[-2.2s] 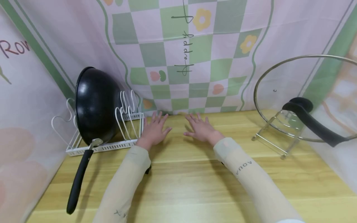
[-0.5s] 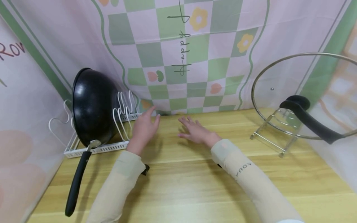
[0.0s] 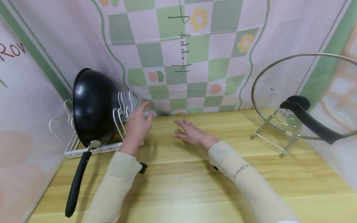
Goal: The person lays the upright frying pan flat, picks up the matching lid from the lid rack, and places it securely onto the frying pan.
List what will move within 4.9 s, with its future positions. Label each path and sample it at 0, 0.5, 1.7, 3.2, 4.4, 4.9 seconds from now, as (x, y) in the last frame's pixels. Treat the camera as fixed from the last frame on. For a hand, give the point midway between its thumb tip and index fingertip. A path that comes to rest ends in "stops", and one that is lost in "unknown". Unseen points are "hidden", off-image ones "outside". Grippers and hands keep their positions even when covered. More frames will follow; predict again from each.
left hand: (158, 106) (147, 104) (137, 104) (136, 109) stops
right hand: (182, 128) (176, 130) (166, 132) (146, 135) (143, 136) (142, 137)

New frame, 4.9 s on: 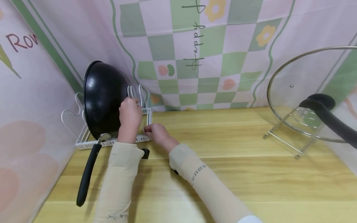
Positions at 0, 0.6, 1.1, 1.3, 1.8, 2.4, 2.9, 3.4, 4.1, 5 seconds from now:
black frying pan: (105, 105) (105, 105) (107, 105) (107, 106) (108, 107) (110, 107) (112, 107) (113, 107) (116, 107) (119, 107)
white wire pan rack: (113, 126) (113, 126) (114, 126) (115, 126) (116, 127) (118, 127) (119, 127) (120, 128) (122, 128) (125, 128)
left hand: (146, 102) (147, 102) (149, 102) (149, 102) (151, 103) (153, 103) (155, 104) (156, 104) (159, 104) (162, 103)
right hand: (151, 133) (151, 133) (153, 133) (153, 134) (155, 135) (156, 135) (158, 135) (159, 135) (162, 135) (165, 133)

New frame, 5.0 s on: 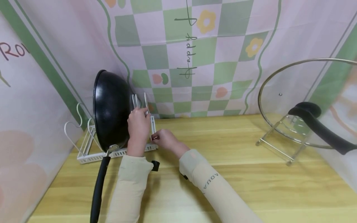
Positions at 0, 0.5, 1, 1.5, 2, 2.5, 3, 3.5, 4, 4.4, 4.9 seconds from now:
black frying pan: (113, 114) (114, 114) (115, 114) (117, 113) (118, 113) (119, 113) (120, 113) stops
white wire pan rack: (118, 135) (119, 135) (120, 135) (121, 134) (123, 134) (124, 134) stops
left hand: (156, 110) (157, 110) (158, 109) (159, 109) (160, 108) (161, 108) (162, 109) (163, 109) stops
right hand: (159, 140) (160, 141) (161, 140) (162, 139) (163, 139) (164, 139) stops

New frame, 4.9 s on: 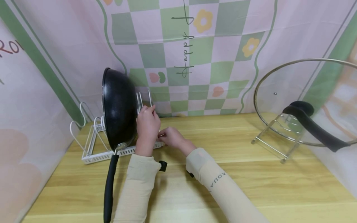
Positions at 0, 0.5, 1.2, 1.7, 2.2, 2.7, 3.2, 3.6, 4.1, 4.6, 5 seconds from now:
black frying pan: (119, 112) (119, 112) (122, 111) (123, 111) (125, 110) (126, 110) (127, 109) stops
white wire pan rack: (123, 133) (123, 133) (125, 132) (126, 132) (128, 131) (129, 131) stops
left hand: (162, 108) (162, 108) (164, 107) (165, 106) (167, 106) (168, 105) (168, 105) stops
right hand: (164, 138) (164, 139) (165, 137) (167, 136) (168, 135) (169, 135) (170, 134) (172, 134) (172, 135) stops

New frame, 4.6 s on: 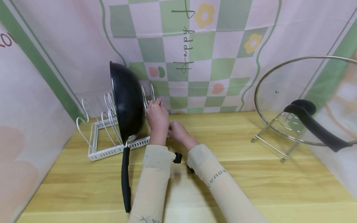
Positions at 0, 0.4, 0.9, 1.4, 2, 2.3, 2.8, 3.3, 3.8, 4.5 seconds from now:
left hand: (169, 100) (169, 100) (168, 99) (169, 99) (169, 103) (171, 106) (172, 104) (173, 110) (167, 124) (152, 141)
right hand: (173, 131) (173, 131) (170, 130) (169, 130) (169, 132) (169, 132) (170, 132) (168, 142) (166, 151) (157, 162)

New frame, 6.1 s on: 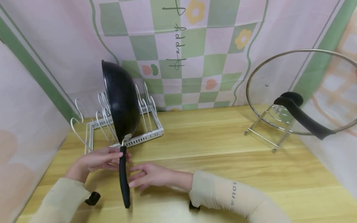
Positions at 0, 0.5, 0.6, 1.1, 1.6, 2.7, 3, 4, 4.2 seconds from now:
black frying pan: (121, 104) (121, 104) (121, 104) (121, 104) (122, 104) (121, 104) (120, 103) (116, 97) (114, 95)
left hand: (134, 155) (137, 157) (137, 157) (135, 159) (135, 160) (137, 161) (138, 160) (142, 155) (142, 154)
right hand: (137, 177) (133, 184) (132, 185) (129, 188) (128, 188) (132, 184) (135, 184) (140, 178) (141, 177)

